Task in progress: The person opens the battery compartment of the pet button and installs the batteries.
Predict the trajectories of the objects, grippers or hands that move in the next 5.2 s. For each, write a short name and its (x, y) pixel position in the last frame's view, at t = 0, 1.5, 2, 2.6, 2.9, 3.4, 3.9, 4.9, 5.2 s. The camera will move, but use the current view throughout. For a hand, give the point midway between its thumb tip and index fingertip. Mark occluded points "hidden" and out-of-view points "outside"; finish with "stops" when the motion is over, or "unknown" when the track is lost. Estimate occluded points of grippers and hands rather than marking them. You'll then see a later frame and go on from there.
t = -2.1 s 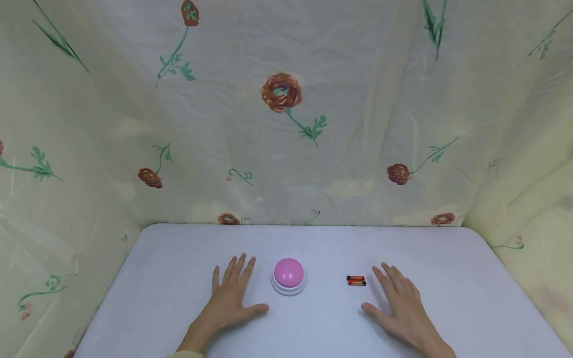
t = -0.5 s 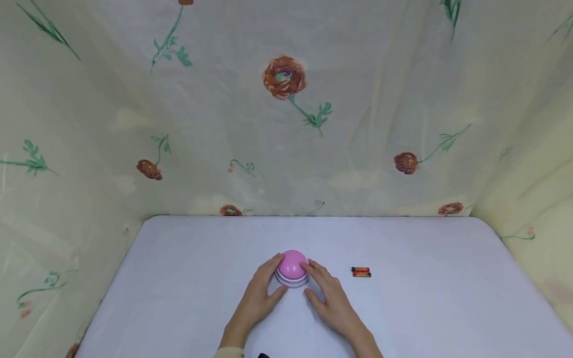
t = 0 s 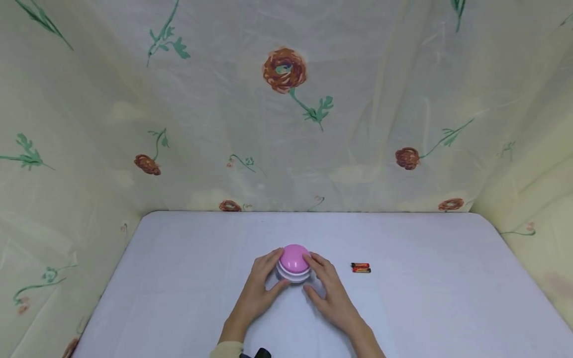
pink and white round pet button: (295, 264) (297, 268) (295, 269) stops
left hand: (298, 260) (299, 262) (297, 259) (298, 260) (300, 261) (304, 266) stops

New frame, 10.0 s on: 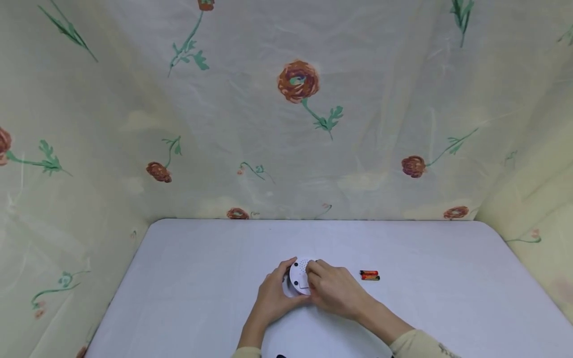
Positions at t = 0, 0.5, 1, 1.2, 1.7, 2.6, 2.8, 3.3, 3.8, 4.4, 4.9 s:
white battery compartment cover: (304, 282) (303, 283) (307, 285) (311, 285) (318, 291) (323, 303) (324, 308) (326, 322) (325, 324) (325, 327) (331, 326)
right hand: (321, 279) (321, 280) (326, 283) (329, 283) (334, 287) (340, 300) (341, 303) (343, 316) (340, 317) (338, 322) (376, 283)

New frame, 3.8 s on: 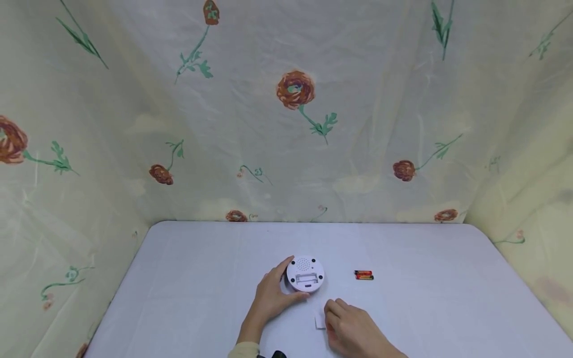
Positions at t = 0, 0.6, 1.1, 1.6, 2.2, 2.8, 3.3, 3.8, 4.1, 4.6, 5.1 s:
red and black battery: (364, 277) (364, 277) (364, 277) (365, 277) (365, 279) (364, 281) (361, 278) (345, 276) (338, 276) (333, 277) (332, 275)
right hand: (336, 314) (334, 319) (370, 282) (377, 273) (377, 275) (375, 278) (372, 274) (358, 271) (351, 272) (346, 272) (344, 268)

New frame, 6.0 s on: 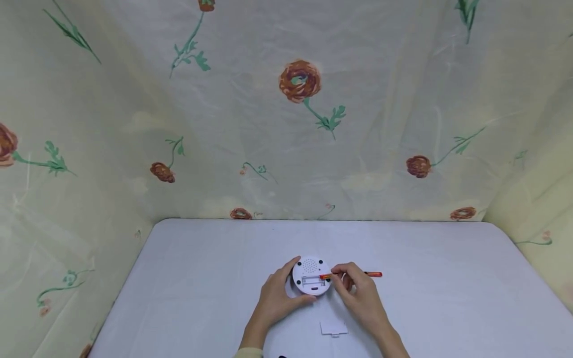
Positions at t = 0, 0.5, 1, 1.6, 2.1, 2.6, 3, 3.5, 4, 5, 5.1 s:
red and black battery: (327, 276) (324, 277) (322, 278) (321, 278) (318, 279) (317, 279) (313, 280) stops
right hand: (340, 268) (336, 269) (334, 270) (333, 270) (332, 271) (330, 271) (328, 273) (330, 271) (331, 272) stops

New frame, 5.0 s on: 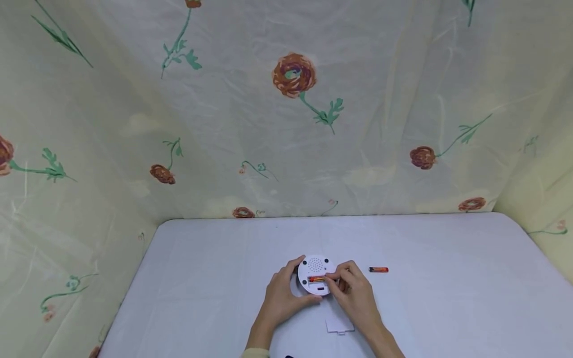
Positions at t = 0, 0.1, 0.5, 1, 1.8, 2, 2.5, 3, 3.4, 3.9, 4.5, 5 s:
right hand: (334, 273) (335, 273) (336, 274) (335, 273) (334, 277) (334, 277) (337, 270) (372, 254) (377, 265) (380, 270) (378, 267) (370, 263)

